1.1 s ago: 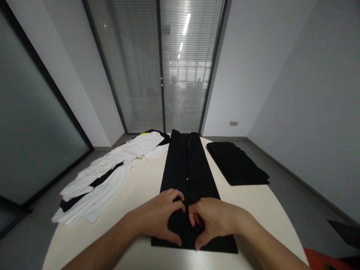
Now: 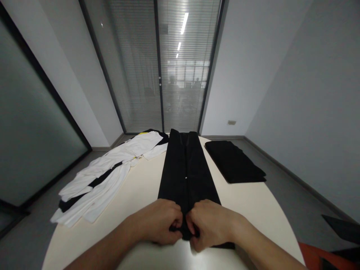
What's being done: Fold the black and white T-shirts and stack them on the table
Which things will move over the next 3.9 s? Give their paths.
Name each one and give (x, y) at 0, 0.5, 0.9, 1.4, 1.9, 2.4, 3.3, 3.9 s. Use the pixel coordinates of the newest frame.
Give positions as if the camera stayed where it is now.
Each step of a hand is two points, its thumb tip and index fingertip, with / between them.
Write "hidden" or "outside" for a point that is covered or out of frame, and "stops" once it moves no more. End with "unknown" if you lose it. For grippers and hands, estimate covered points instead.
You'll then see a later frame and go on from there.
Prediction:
black T-shirt: (188, 183) (188, 177) (188, 175) (188, 173) (189, 180) (190, 185) (189, 175) (187, 169)
left hand: (178, 237)/(176, 231) (181, 213)/(180, 210) (183, 209)/(180, 209) (179, 234)/(184, 196) (175, 218)/(182, 214) (175, 220)/(184, 219) (174, 183)/(177, 183) (170, 175)/(170, 164)
right hand: (195, 247)/(194, 237) (192, 212)/(189, 208) (196, 213)/(183, 202) (189, 197)/(188, 195) (197, 224)/(194, 215) (217, 263)/(208, 228) (210, 195)/(211, 193) (205, 170)/(203, 167)

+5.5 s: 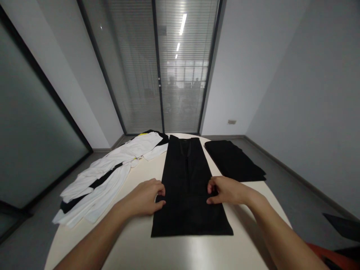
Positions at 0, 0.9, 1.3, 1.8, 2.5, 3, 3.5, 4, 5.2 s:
black T-shirt: (188, 189) (190, 189) (188, 183) (189, 178) (188, 176) (186, 173) (189, 205) (191, 212) (189, 218)
left hand: (163, 203)/(163, 197) (168, 179)/(171, 178) (169, 177)/(170, 168) (168, 159)/(167, 155) (169, 166)/(171, 162) (173, 203)/(175, 203) (178, 221)/(182, 222) (170, 200)/(178, 181) (164, 200)/(166, 199)
right hand: (209, 204)/(210, 195) (209, 181)/(212, 179) (206, 174)/(204, 171) (206, 160)/(204, 158) (199, 174)/(196, 172) (200, 203)/(193, 200) (206, 260)/(201, 251) (199, 187)/(196, 179) (207, 200)/(208, 198)

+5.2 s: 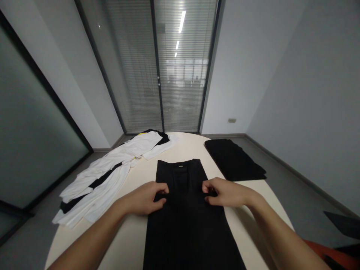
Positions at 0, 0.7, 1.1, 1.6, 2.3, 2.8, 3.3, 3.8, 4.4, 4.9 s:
black T-shirt: (189, 218) (190, 222) (188, 222) (189, 221) (188, 219) (187, 208) (189, 194) (188, 194) (191, 214) (190, 221)
left hand: (164, 199)/(166, 199) (165, 193)/(169, 185) (162, 179)/(163, 172) (160, 174)/(161, 167) (164, 177)/(166, 169) (174, 183)/(177, 173) (189, 238)/(206, 216) (182, 200)/(185, 183) (171, 181)/(167, 192) (165, 177)/(166, 167)
right hand: (207, 199)/(208, 197) (203, 189)/(205, 189) (199, 173)/(198, 174) (202, 171)/(200, 168) (200, 171)/(197, 165) (190, 179)/(190, 167) (193, 181)/(189, 171) (189, 183)/(188, 170) (197, 211)/(188, 188) (203, 173)/(204, 167)

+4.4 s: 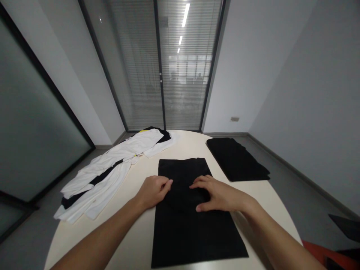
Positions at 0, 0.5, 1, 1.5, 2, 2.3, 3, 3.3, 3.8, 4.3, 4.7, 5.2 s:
black T-shirt: (191, 214) (190, 220) (190, 220) (193, 219) (194, 219) (193, 219) (190, 207) (189, 201) (187, 193) stops
left hand: (172, 180)/(168, 190) (166, 175)/(167, 166) (164, 172)/(167, 165) (166, 171)/(167, 164) (165, 170)/(167, 164) (164, 169)/(165, 166) (165, 161)/(162, 158) (164, 161)/(160, 157) (156, 179)/(154, 174) (159, 204)/(160, 200) (157, 210)/(160, 204) (169, 199)/(172, 190)
right hand: (197, 211)/(189, 187) (205, 172)/(205, 166) (208, 171)/(208, 168) (212, 168)/(211, 168) (208, 168)/(208, 166) (209, 166)/(207, 165) (209, 160)/(210, 158) (215, 159)/(214, 157) (220, 178)/(218, 176) (220, 192)/(220, 190) (223, 203)/(218, 199) (201, 195)/(199, 187)

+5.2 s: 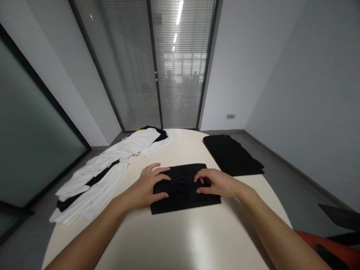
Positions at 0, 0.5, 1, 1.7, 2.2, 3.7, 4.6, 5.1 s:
black T-shirt: (183, 188) (184, 192) (184, 193) (185, 193) (188, 194) (186, 188) stops
left hand: (166, 196)/(169, 188) (162, 181)/(168, 177) (156, 176)/(160, 171) (158, 175)/(159, 171) (158, 175)/(161, 174) (156, 171)/(158, 171) (157, 171)/(158, 169) (172, 212)/(178, 199)
right hand: (198, 191)/(196, 184) (206, 169)/(202, 165) (205, 170)/(200, 169) (205, 168)/(201, 167) (208, 166)/(203, 167) (200, 167)/(198, 164) (185, 204)/(181, 204) (207, 201)/(202, 190)

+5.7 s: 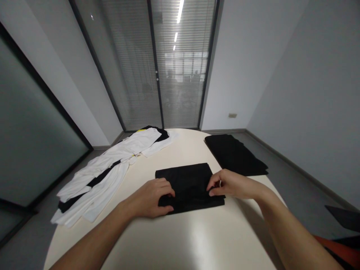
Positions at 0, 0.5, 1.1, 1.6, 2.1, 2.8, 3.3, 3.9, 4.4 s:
left hand: (172, 208)/(174, 200) (170, 213)/(171, 202) (165, 204)/(167, 201) (170, 202)/(169, 200) (169, 202)/(173, 196) (171, 186)/(173, 183) (170, 202)/(176, 176) (171, 202)/(178, 181) (174, 210)/(182, 196)
right hand: (209, 194)/(207, 193) (211, 208)/(206, 194) (208, 197)/(203, 192) (203, 203)/(199, 190) (200, 191)/(200, 188) (197, 182)/(197, 184) (187, 190)/(184, 171) (190, 192)/(183, 173) (199, 182)/(200, 167)

